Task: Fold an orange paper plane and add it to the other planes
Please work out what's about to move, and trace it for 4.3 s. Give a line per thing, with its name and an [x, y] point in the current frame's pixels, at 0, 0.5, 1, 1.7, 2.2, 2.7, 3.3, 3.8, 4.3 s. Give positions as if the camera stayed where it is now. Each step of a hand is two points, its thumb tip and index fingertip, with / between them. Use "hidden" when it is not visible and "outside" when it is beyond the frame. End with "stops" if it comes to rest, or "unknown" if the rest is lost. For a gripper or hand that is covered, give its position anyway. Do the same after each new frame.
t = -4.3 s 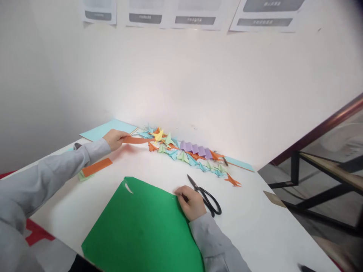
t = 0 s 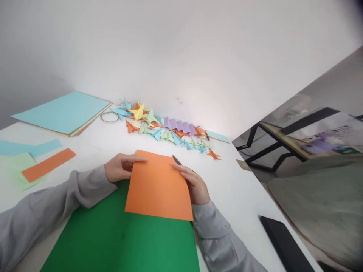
orange paper sheet: [158, 184] [151, 176] [153, 174] [155, 170] [147, 169] [148, 170] [148, 172] [149, 172] [151, 174]
left hand: [137, 176]/[147, 159] [144, 173]/[145, 166] [141, 170]/[142, 167] [130, 176]/[135, 181] [125, 162]/[123, 164] [121, 168]/[120, 152] [149, 197]/[153, 177] [149, 198]/[152, 176] [144, 194]/[152, 175]
right hand: [180, 173]/[175, 165] [173, 189]/[169, 168] [168, 181]/[170, 167] [176, 187]/[167, 182] [174, 176]/[174, 172] [178, 180]/[176, 172] stops

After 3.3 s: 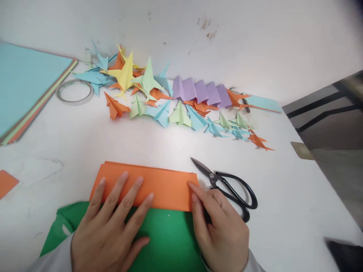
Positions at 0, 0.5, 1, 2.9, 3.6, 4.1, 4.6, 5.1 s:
orange paper sheet: [147, 187] [149, 187] [152, 189] [158, 235] [136, 230] [155, 221] [155, 242] [153, 201]
left hand: [151, 231]/[155, 197] [151, 232]/[154, 196] [144, 223]/[154, 194] [113, 206]/[118, 214] [104, 204]/[90, 216] [112, 202]/[119, 180] [123, 243]/[129, 218] [126, 242]/[130, 232]

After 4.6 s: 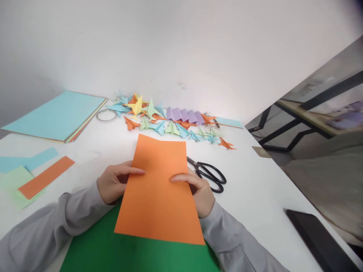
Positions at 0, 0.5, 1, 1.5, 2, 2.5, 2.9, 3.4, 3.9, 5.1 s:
orange paper sheet: [161, 187] [159, 165] [158, 168] [156, 176] [155, 177] [155, 176] [155, 176] [154, 177] [155, 177] [159, 184]
left hand: [143, 185]/[146, 173] [145, 185]/[147, 181] [147, 176]/[142, 170] [146, 178]/[144, 168] [147, 178]/[144, 168] [148, 178]/[144, 167] [148, 179]/[143, 168] [147, 178]/[144, 168] [147, 179]/[145, 168] [141, 161]/[143, 171]
right hand: [170, 195]/[171, 182] [174, 192]/[172, 180] [173, 177]/[179, 160] [177, 173]/[173, 174] [181, 168]/[181, 182] [181, 168]/[177, 178] [182, 168]/[180, 181] [183, 167]/[182, 182] [182, 168]/[182, 183] [183, 173]/[183, 179]

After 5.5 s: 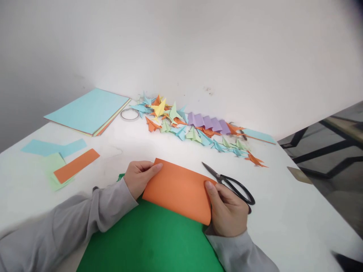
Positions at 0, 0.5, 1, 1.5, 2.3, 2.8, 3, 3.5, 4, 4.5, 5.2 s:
left hand: [164, 163]/[164, 173] [168, 194]/[169, 174] [174, 210]/[173, 179] [174, 210]/[172, 181] [172, 212]/[172, 181] [171, 217]/[172, 181] [170, 217]/[172, 181] [164, 213]/[171, 180] [166, 210]/[172, 179] [167, 206]/[173, 179] [162, 208]/[170, 180]
right hand: [206, 183]/[203, 188] [201, 173]/[200, 186] [201, 178]/[197, 183] [201, 179]/[197, 185] [201, 177]/[198, 187] [208, 185]/[209, 179] [190, 202]/[196, 184] [182, 206]/[194, 186] [183, 203]/[195, 185] [184, 202]/[194, 183] [197, 205]/[197, 188]

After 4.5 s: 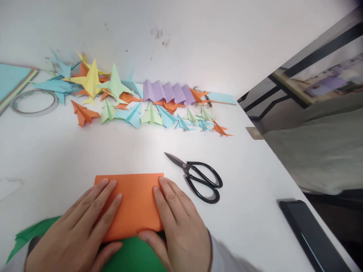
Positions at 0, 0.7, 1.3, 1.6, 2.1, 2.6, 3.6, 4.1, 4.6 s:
orange paper sheet: [130, 206] [131, 205] [131, 205] [131, 205] [131, 206] [131, 205] [130, 201] [132, 197] [134, 199]
left hand: [121, 239]/[124, 198] [118, 238]/[122, 199] [118, 240]/[122, 199] [119, 241]/[122, 199] [118, 239]/[123, 198] [117, 240]/[122, 198] [112, 213]/[121, 192] [133, 209]/[130, 176] [129, 215]/[146, 188]
right hand: [141, 229]/[154, 189] [159, 221]/[158, 195] [157, 218]/[156, 193] [156, 220]/[156, 199] [156, 221]/[157, 202] [157, 223]/[157, 205] [128, 242]/[137, 192] [132, 237]/[137, 189] [146, 207]/[140, 190]

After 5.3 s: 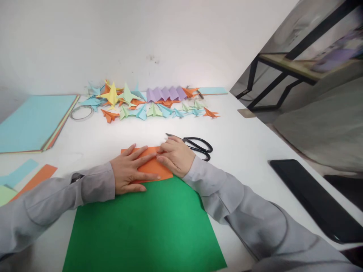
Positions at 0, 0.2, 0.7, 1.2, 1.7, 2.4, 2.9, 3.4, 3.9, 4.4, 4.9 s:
orange paper sheet: [146, 164] [145, 166] [146, 166] [144, 165] [138, 151] [137, 142] [137, 142] [137, 140] [136, 140] [130, 135] [136, 141]
left hand: [145, 189]/[159, 177] [146, 199]/[162, 178] [164, 213]/[175, 177] [157, 215]/[166, 179] [148, 190]/[150, 163] [138, 172]/[134, 154] [123, 167]/[119, 154] [136, 153]/[137, 155] [139, 153]/[144, 152] [126, 147]/[132, 145] [140, 153]/[145, 151]
right hand: [155, 159]/[156, 160] [156, 159]/[156, 162] [154, 158]/[155, 160] [156, 159]/[155, 159] [150, 156]/[148, 148] [150, 160]/[150, 152] [151, 159]/[150, 152] [146, 154]/[145, 150] [144, 151]/[144, 152] [162, 140]/[158, 141] [147, 149]/[142, 148]

